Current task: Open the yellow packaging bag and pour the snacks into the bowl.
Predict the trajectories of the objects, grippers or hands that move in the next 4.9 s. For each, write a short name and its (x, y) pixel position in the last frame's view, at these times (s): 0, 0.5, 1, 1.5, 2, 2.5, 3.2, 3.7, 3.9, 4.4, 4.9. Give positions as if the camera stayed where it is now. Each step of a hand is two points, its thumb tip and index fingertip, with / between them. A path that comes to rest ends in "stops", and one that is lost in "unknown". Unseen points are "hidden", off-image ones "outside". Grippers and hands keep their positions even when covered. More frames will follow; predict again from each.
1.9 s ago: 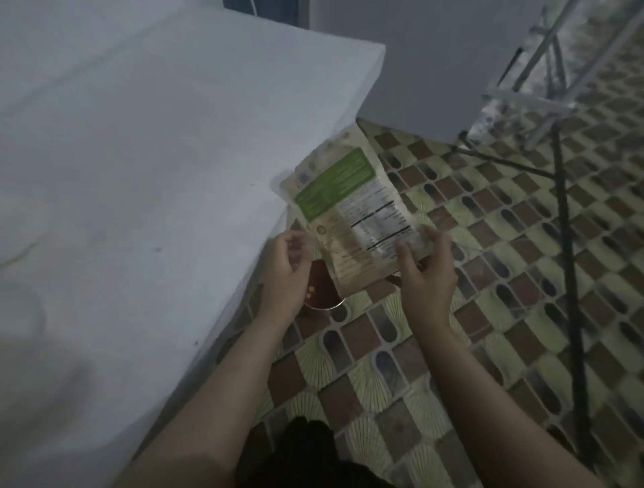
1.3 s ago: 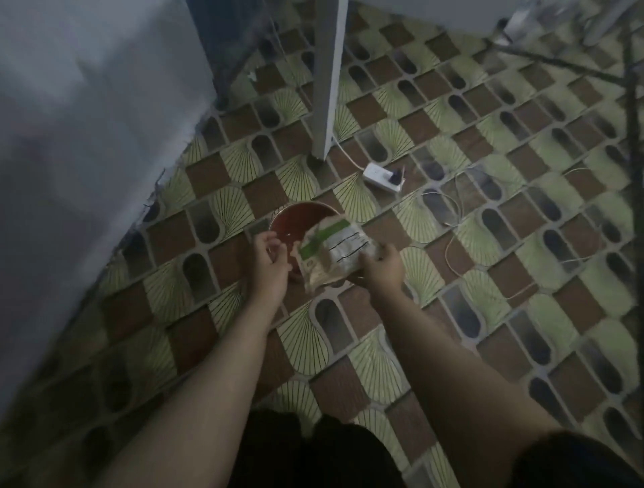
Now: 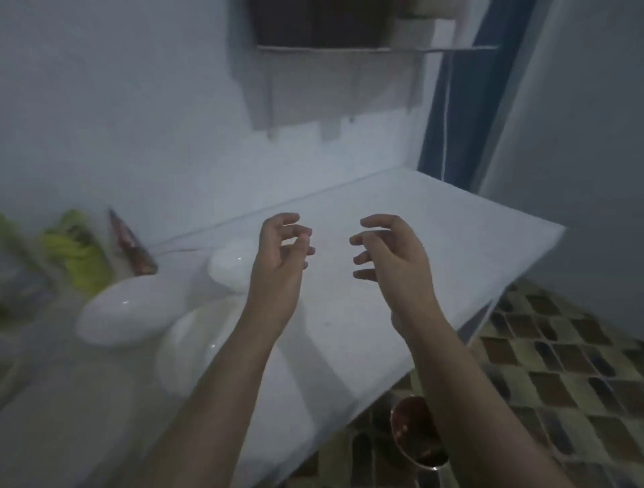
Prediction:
yellow snack pouch: hidden outside outside outside outside (150, 187) (375, 232) (368, 247) (367, 248) (359, 253) (354, 254)
left hand: (302, 234)/(302, 217) outside outside outside outside (110, 187)/(113, 190) (367, 208)/(359, 204) (363, 212)/(367, 222) (368, 210)/(369, 229) (354, 219)/(354, 234) (351, 227)/(347, 239)
right hand: (372, 237)/(363, 223) (41, 251)/(24, 246) outside outside outside (184, 165)/(177, 169) (391, 214)/(371, 209) (371, 222)/(360, 205) (370, 225)/(356, 210) (366, 226)/(349, 213) (355, 224)/(360, 247)

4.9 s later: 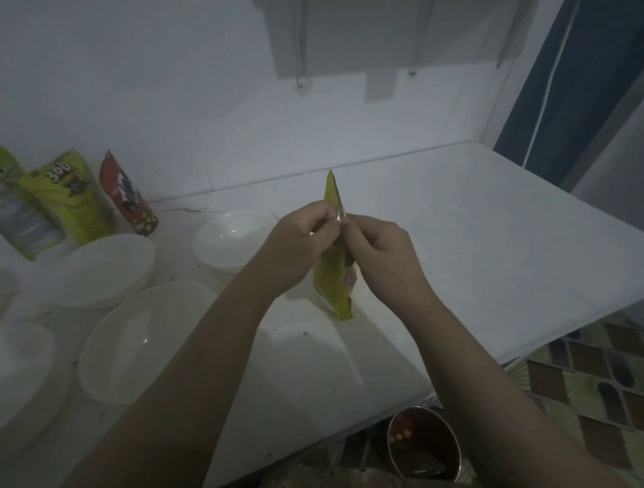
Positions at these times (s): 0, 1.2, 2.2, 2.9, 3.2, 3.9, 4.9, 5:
yellow snack pouch: (334, 262) (327, 249) (319, 213) (137, 182) outside outside outside outside
left hand: (339, 222)/(331, 238) (332, 231)/(309, 233) (286, 213)/(310, 219) (86, 167)/(125, 176) outside outside outside outside
right hand: (346, 219)/(347, 253) (340, 203)/(349, 218) (358, 174)/(363, 200) (155, 169)/(196, 200) (42, 205)/(69, 222) (9, 161)/(7, 163) (60, 190)/(57, 192) (58, 190)/(55, 191)

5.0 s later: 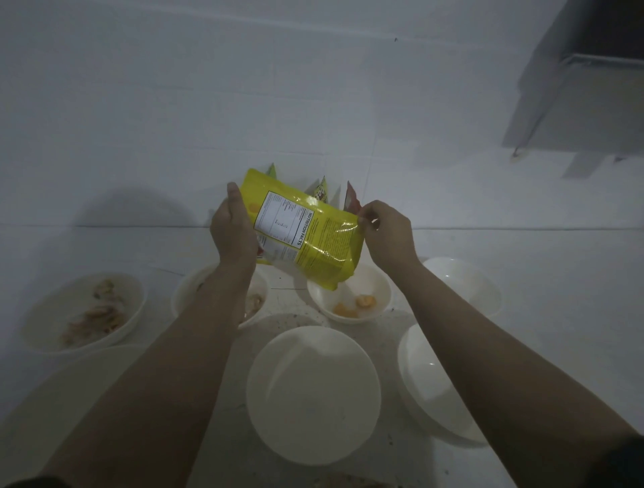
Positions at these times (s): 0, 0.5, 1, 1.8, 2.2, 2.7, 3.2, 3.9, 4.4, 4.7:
yellow snack pouch: (302, 229) (302, 226) (290, 224) (277, 220) (364, 226) (450, 235) (445, 232) (453, 223) (448, 226) (462, 234)
left hand: (228, 185)/(251, 216) (231, 180)/(251, 213) (215, 180)/(239, 212) (190, 192)/(225, 210) (287, 193)/(308, 201) (397, 198)/(408, 228) (405, 186)/(396, 219) (410, 174)/(409, 206) (411, 180)/(410, 211) (436, 179)/(426, 212)
right hand: (367, 218)/(361, 218) (367, 220)/(360, 221) (353, 217)/(349, 218) (348, 185)/(340, 187) (437, 195)/(426, 198) (504, 227)/(493, 230) (496, 230)/(487, 234) (507, 226)/(497, 229) (488, 224)/(479, 221) (472, 193)/(459, 196)

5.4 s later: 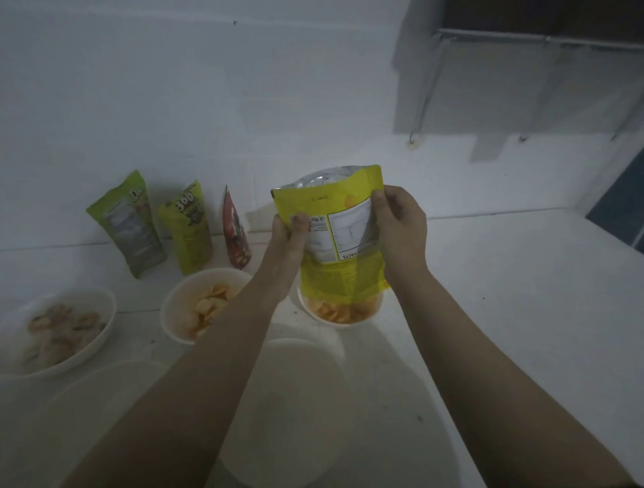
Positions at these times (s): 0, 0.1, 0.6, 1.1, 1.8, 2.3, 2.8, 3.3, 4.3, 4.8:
yellow snack pouch: (337, 233) (342, 230) (348, 234) (340, 239) (348, 224) (311, 211) (382, 230) outside outside outside
left hand: (308, 209)/(304, 211) (313, 204)/(311, 205) (316, 195)/(319, 196) (314, 208)/(305, 202) (312, 273)/(315, 254) (278, 200)/(283, 188) (344, 261)/(320, 220) outside outside outside
right hand: (379, 193)/(371, 196) (389, 193)/(379, 193) (402, 204)/(379, 199) (374, 211)/(371, 209) (393, 181)/(386, 187) (335, 263)/(337, 252) (411, 291)/(416, 284) outside outside outside

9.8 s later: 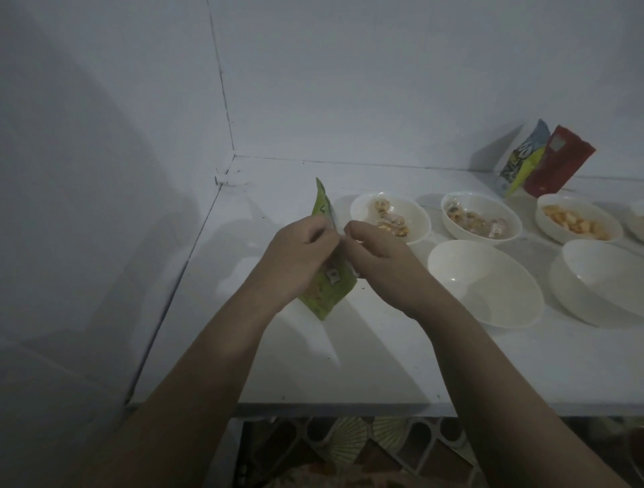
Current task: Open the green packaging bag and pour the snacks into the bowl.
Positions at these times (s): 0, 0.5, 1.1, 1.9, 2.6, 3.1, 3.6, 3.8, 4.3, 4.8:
green Deka snack pouch: (327, 260) (329, 264) (325, 266) (322, 276) (336, 246) (380, 238) (462, 204) (475, 208) (457, 206) (466, 208)
left hand: (336, 228)/(322, 250) (333, 239)/(325, 260) (321, 230)/(320, 251) (324, 233)/(325, 258) (332, 226)/(319, 242) (370, 256)/(357, 219) (389, 189)/(389, 195) (396, 191)/(414, 202) (387, 164)/(399, 171) (393, 155)/(403, 165)
right hand: (339, 234)/(354, 258) (343, 233)/(360, 254) (342, 242)/(356, 262) (330, 235)/(341, 259) (364, 220)/(368, 242) (412, 219)/(413, 245) (518, 190)/(506, 216) (541, 195)/(536, 218) (561, 201)/(542, 200) (517, 212)/(507, 214)

